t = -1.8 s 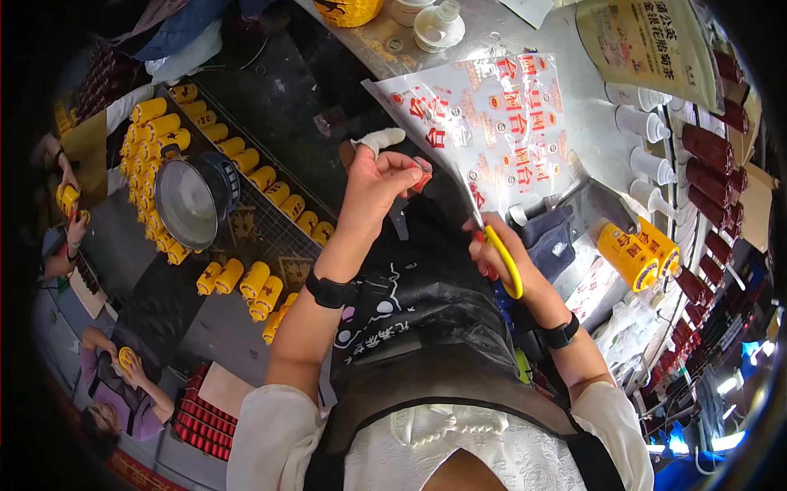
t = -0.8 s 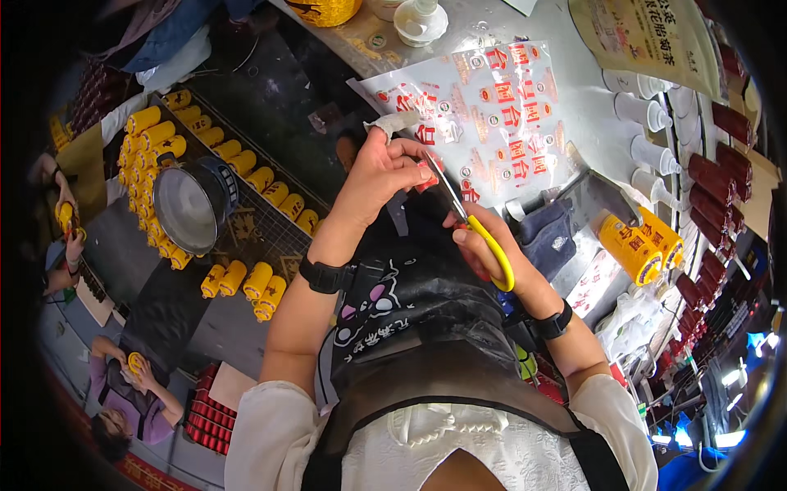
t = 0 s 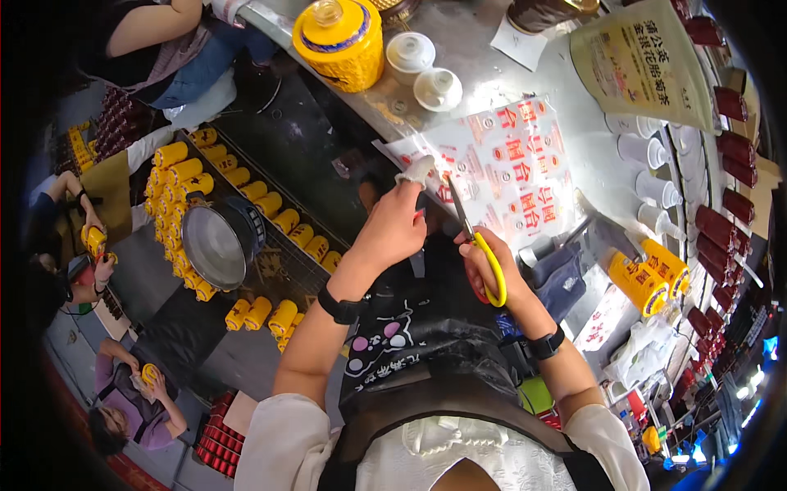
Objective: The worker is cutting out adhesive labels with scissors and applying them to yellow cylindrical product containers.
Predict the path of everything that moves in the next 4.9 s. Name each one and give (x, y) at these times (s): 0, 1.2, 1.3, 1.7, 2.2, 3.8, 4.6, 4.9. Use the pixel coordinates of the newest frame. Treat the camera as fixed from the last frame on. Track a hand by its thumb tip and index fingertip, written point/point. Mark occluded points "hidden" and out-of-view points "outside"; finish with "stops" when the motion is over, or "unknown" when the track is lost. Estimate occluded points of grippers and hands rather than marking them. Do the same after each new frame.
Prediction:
yellow and red handled scissors: (475, 239) (459, 308) (464, 313) (481, 301) (513, 320) (515, 293) (509, 297) (508, 296)
left hand: (417, 213)/(421, 184) outside outside (433, 133)/(433, 99) (513, 113)/(501, 97) (500, 230)/(504, 194) (507, 241)/(511, 201) (506, 242)/(510, 199)
right hand: (464, 250)/(461, 248) (445, 312)/(447, 305) (448, 311)/(451, 304) (464, 301)/(466, 292) (495, 321)/(499, 311) (496, 309)/(500, 286) (493, 313)/(494, 295) (494, 310)/(494, 296)

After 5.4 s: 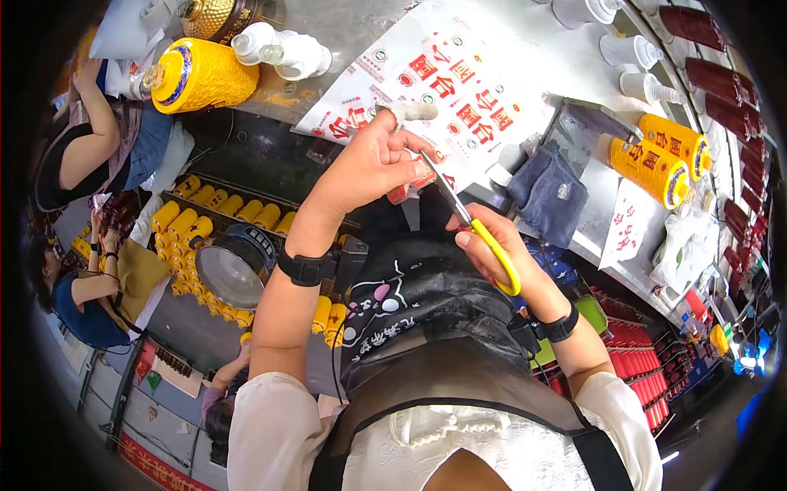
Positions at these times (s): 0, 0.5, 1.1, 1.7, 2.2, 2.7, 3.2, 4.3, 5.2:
yellow and red handled scissors: (471, 223) (472, 214) (462, 207) (459, 160) (469, 164) (491, 184) (456, 210) (449, 209) (437, 210)
small red label cutout: (412, 182) (384, 134) (372, 136) (405, 168) (413, 182) (388, 149) (404, 145) (403, 154) (383, 156)
left hand: (432, 165)/(426, 118) (369, 139)/(366, 103) (349, 140)/(354, 98) (395, 167)/(364, 113) (377, 164)/(381, 132) (387, 153)/(381, 120) (395, 143)/(390, 120) (393, 153)/(383, 127) (378, 160)/(362, 134)
right hand: (457, 241)/(456, 234) (458, 229)/(458, 221) (448, 224)/(450, 216) (418, 183)/(435, 147) (430, 196)/(438, 155) (461, 203)/(467, 174) (439, 231)/(433, 209) (432, 221)/(431, 215) (428, 217)/(427, 220)

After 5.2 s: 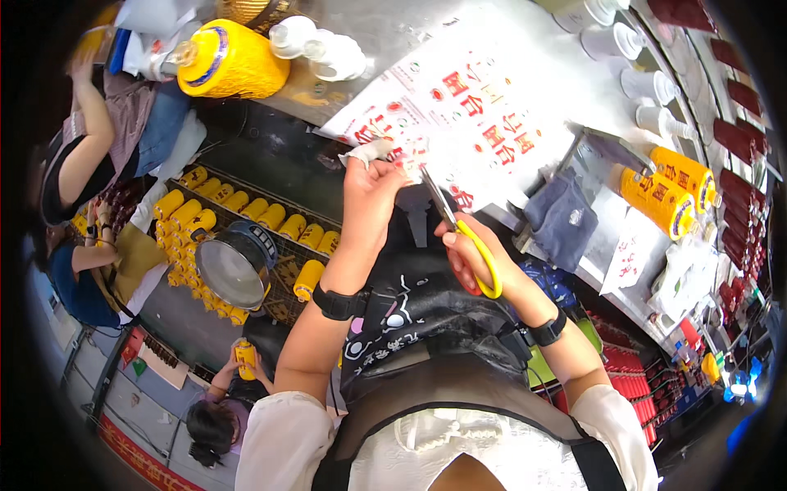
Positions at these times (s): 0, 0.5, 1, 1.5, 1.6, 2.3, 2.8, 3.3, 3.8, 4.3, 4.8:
yellow and red handled scissors: (457, 227) (473, 223) (486, 258) (448, 277) (443, 272) (475, 225) (501, 149) (504, 121) (522, 110) (475, 146) (475, 146)
small red label cutout: (408, 169) (276, 142) hidden hidden hidden hidden hidden hidden hidden hidden hidden
yellow cylindrical bottle: hidden hidden hidden hidden hidden (311, 283) (311, 283) (310, 283) (313, 281) (293, 316) (289, 319)
left hand: (403, 172)/(389, 145) (272, 141)/(257, 128) (137, 30)/(128, 36) (161, 10)/(155, 8) (159, 6)/(152, 6) (266, 172)/(266, 171) (337, 253)/(334, 253) (315, 290)/(312, 301) (313, 289)/(310, 292) (278, 333)/(283, 332) (250, 328)/(264, 330)
right hand: (448, 233)/(446, 237) (463, 230)/(459, 225) (475, 257)/(470, 254) (429, 273)/(430, 267) (427, 272)/(429, 266) (456, 229)/(461, 215) (484, 154)/(498, 127) (492, 124)/(505, 97) (517, 112)/(530, 82) (320, 311)/(275, 295) (287, 348)/(289, 310)

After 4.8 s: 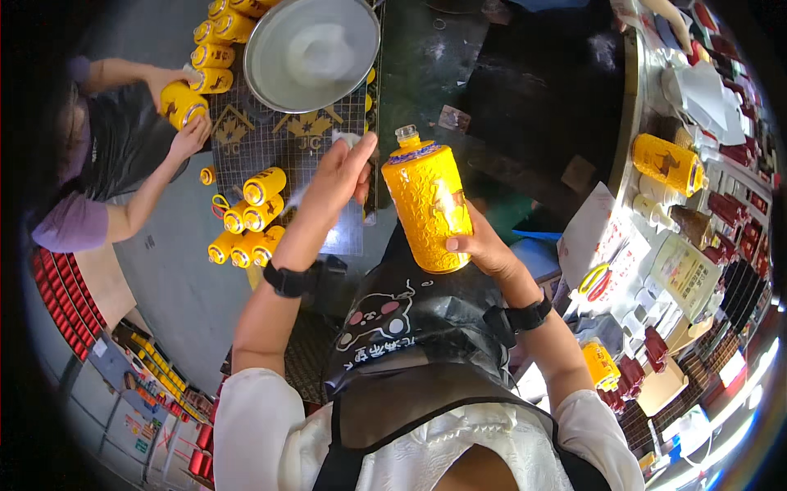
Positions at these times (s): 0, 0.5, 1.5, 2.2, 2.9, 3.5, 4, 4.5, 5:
yellow cylindrical bottle: (427, 204) (424, 170) (431, 176) (385, 216) (328, 204) (333, 224) (332, 239) stops
yellow cylindrical bottle: (668, 163) (668, 163) (668, 163) (668, 163) (668, 159) (408, 195) (332, 206) (328, 201) (317, 201)
left hand: (375, 141)/(367, 165) (438, 178)/(420, 144) (382, 153)/(451, 137) (349, 203)/(342, 198) (322, 208)/(311, 210) (332, 234)/(326, 232) (337, 249)/(332, 246) (303, 239)/(293, 244) (261, 188)/(250, 191)
right hand: (447, 244)/(430, 195) (421, 232)/(481, 177) (435, 257)/(466, 178) (563, 227)/(579, 190) (702, 174)/(703, 179) (432, 195)/(430, 192) (345, 210)/(340, 208) (341, 204)/(340, 202) (338, 213)/(331, 208)

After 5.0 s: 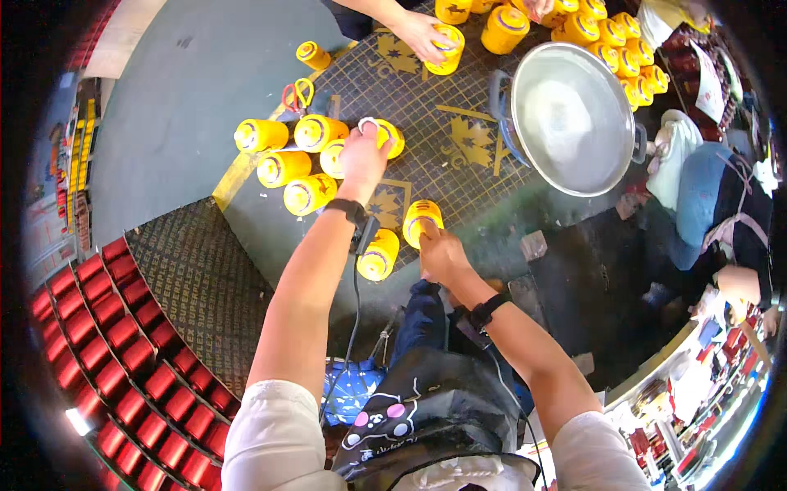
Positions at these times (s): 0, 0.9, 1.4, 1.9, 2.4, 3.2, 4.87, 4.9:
yellow cylindrical bottle: (386, 137) (538, 252) (596, 289) (605, 300) (609, 306) (598, 300) (546, 125) (546, 126)
left hand: (381, 144)/(365, 133) (534, 232)/(538, 185) (633, 328)/(653, 229) (645, 318)/(651, 238) (647, 333)/(662, 249) (649, 312)/(646, 246) (554, 157)/(564, 118) (554, 156)/(564, 117)
right hand: (425, 250)/(422, 239) (600, 304)/(582, 248) (631, 352)/(628, 303) (621, 384)/(645, 324) (611, 387)/(647, 331) (637, 362)/(614, 327) (554, 365)/(543, 349) (553, 365)/(542, 349)

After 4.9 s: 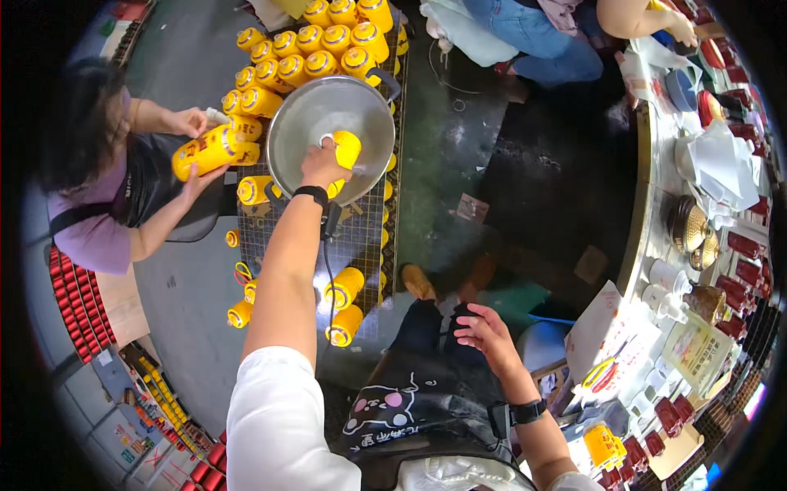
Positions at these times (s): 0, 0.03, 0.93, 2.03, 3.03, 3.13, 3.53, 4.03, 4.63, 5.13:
yellow cylindrical bottle: (341, 155) (342, 155) (343, 160) (350, 159) (644, 237) (689, 239) (736, 168) (698, 143) (670, 141) (670, 141)
left hand: (348, 176)/(329, 146) (348, 176)/(329, 145) (343, 182)/(331, 144) (350, 181)/(334, 147) (539, 232)/(553, 199) (583, 228)/(589, 197) (533, 208)/(541, 209) (424, 255)/(429, 255) (276, 297)/(266, 304) (274, 297)/(268, 299)
right hand: (474, 320)/(470, 308) (474, 320)/(470, 308) (445, 315)/(443, 305) (470, 297)/(466, 288) (627, 247)/(610, 186) (659, 247)/(648, 187) (697, 150)/(722, 167) (691, 127)/(712, 155) (560, 219)/(575, 206) (448, 267)/(451, 249)

